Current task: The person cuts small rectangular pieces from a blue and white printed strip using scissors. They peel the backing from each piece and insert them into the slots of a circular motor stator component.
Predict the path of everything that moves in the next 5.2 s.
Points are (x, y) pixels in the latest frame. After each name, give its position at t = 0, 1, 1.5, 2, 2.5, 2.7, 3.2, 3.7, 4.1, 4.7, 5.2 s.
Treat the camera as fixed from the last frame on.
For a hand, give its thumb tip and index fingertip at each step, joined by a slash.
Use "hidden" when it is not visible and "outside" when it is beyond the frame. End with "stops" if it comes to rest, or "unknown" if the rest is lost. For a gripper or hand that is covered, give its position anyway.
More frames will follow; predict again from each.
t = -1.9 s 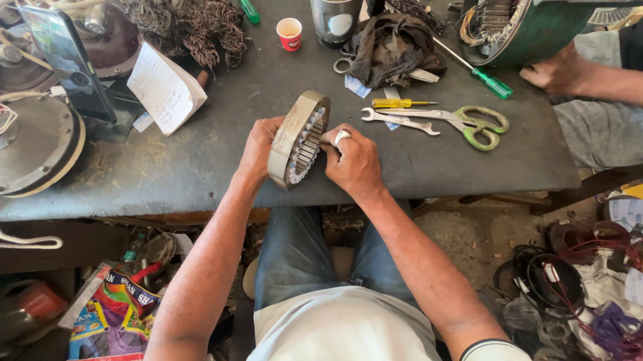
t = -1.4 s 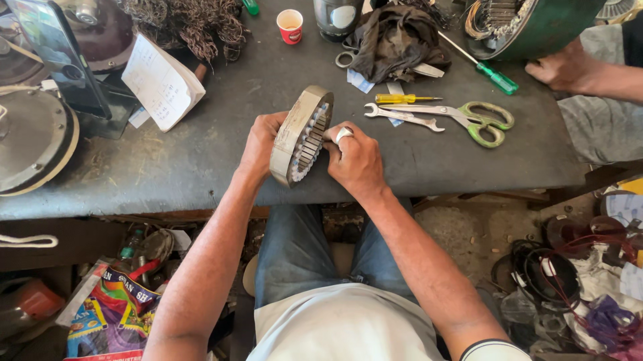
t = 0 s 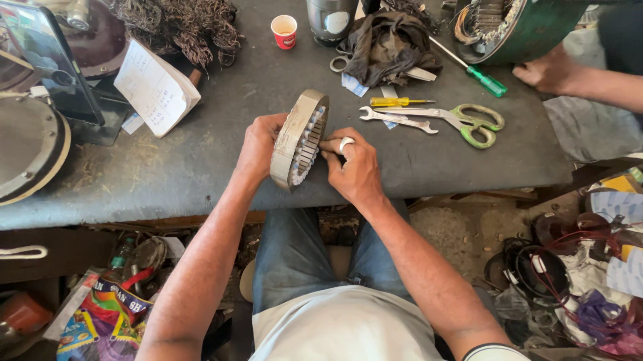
green-handled scissors: (452, 118) (452, 118) (452, 118) (452, 118) (452, 118) (452, 118) (458, 138) (422, 242) (412, 234) (414, 238) (424, 236)
small blue and white paper piece: hidden hidden hidden hidden (238, 96) (225, 98) (368, 187) (382, 185) (391, 187) (393, 193) (403, 212)
left hand: (297, 134)/(299, 122) (298, 135)/(305, 124) (293, 126)/(299, 121) (289, 123)/(294, 121) (229, 92)/(233, 81) (221, 100)/(222, 77) (369, 189)/(366, 171) (383, 191)/(381, 175) (392, 195)/(391, 181) (399, 206)/(400, 186) (408, 223)/(412, 207)
right hand: (327, 153)/(322, 145) (329, 151)/(328, 141) (329, 148)/(327, 138) (318, 143)/(335, 91) (319, 120)/(316, 82) (324, 131)/(326, 85) (479, 160)/(482, 146) (402, 266)/(432, 253) (401, 259)/(419, 252) (407, 257)/(423, 261) (419, 257)/(432, 253)

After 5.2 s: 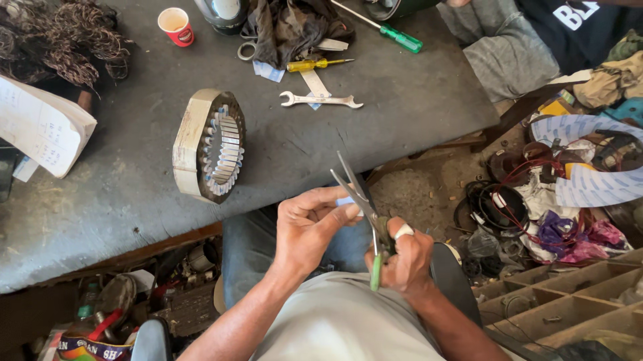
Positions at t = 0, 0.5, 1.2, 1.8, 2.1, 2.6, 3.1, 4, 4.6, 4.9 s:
circular metal motor stator: (209, 145) (209, 145) (209, 145) (209, 145) (216, 151) (216, 153) (218, 155) (223, 153) (234, 150) (243, 150)
green-handled scissors: (374, 221) (381, 104) (394, 96) stops
small blue and white paper piece: (346, 202) (312, 219) (269, 164) (255, 147) (250, 152) (251, 153) (250, 154) hidden hidden hidden
left hand: (353, 212)/(354, 194) (307, 223)/(303, 219) (199, 224)/(195, 215) (179, 183)/(174, 157) (225, 211)/(190, 167) (225, 209)/(194, 167) (224, 210)/(194, 169) (239, 208)/(176, 128) (232, 203)/(183, 119) (235, 199)/(177, 118)
right hand: (375, 242)/(388, 235) (399, 144)/(395, 97) (270, 177)/(266, 153) (255, 154)/(253, 142) (253, 154)/(248, 146) (252, 160)/(250, 141) (257, 159)/(261, 149) (248, 180)/(243, 159) (264, 175)/(257, 166) (266, 176)/(257, 155)

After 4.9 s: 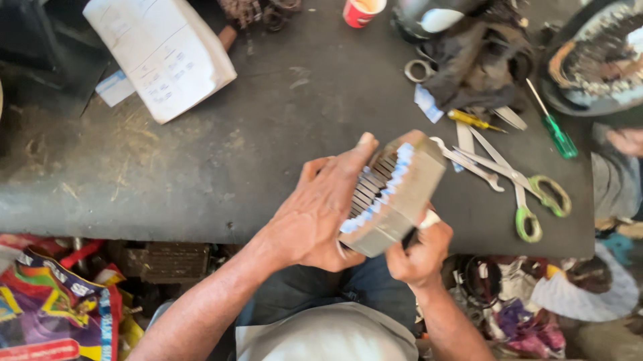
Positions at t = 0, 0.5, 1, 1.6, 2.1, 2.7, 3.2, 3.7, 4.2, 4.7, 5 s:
circular metal motor stator: (393, 195) (411, 201) (398, 185) (369, 187) (393, 201) (385, 181) (374, 184) (392, 205) stops
small blue and white paper piece: (428, 103) (428, 103) (428, 103) (428, 103) (428, 103) (430, 109) (426, 108) (444, 107) (491, 179) (421, 297) (422, 304)
left hand: (367, 248)/(360, 136) (370, 246)/(369, 136) (364, 247)/(366, 136) (357, 247)/(365, 146) (390, 188)/(381, 150) (374, 169)/(381, 132) (350, 163)/(354, 129) outside outside/(524, 354) (425, 305)/(418, 273) (426, 311)/(424, 288)
right hand: (393, 226)/(394, 199) (383, 236)/(392, 198) (402, 212)/(413, 187) (398, 219)/(406, 200) (486, 165)/(501, 153) (428, 137)/(443, 120) (429, 134)/(438, 115) (460, 118)/(451, 102) (520, 184)/(524, 192) (445, 304)/(445, 297) (440, 312)/(435, 304)

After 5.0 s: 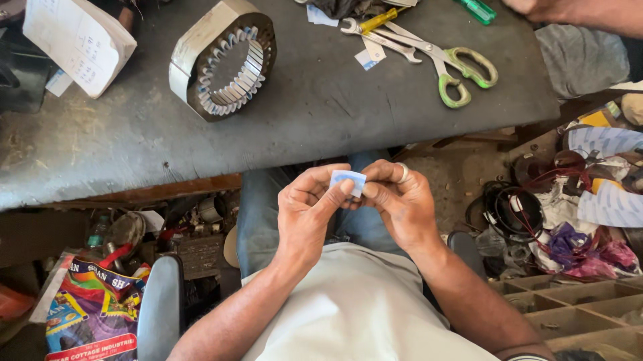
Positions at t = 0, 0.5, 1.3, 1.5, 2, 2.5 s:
small blue and white paper piece: (348, 183) (367, 207) (352, 213) (355, 217) (371, 213) (368, 199)
left hand: (347, 185)/(347, 168) (350, 205)/(353, 195) (350, 207)/(343, 187) (351, 212)/(345, 193) (358, 209)/(353, 200) (351, 198)/(347, 190)
right hand: (369, 187)/(364, 182) (372, 204)/(371, 198) (377, 212)/(388, 171) (374, 210)/(388, 165) (373, 206)/(397, 174) (368, 194)/(393, 160)

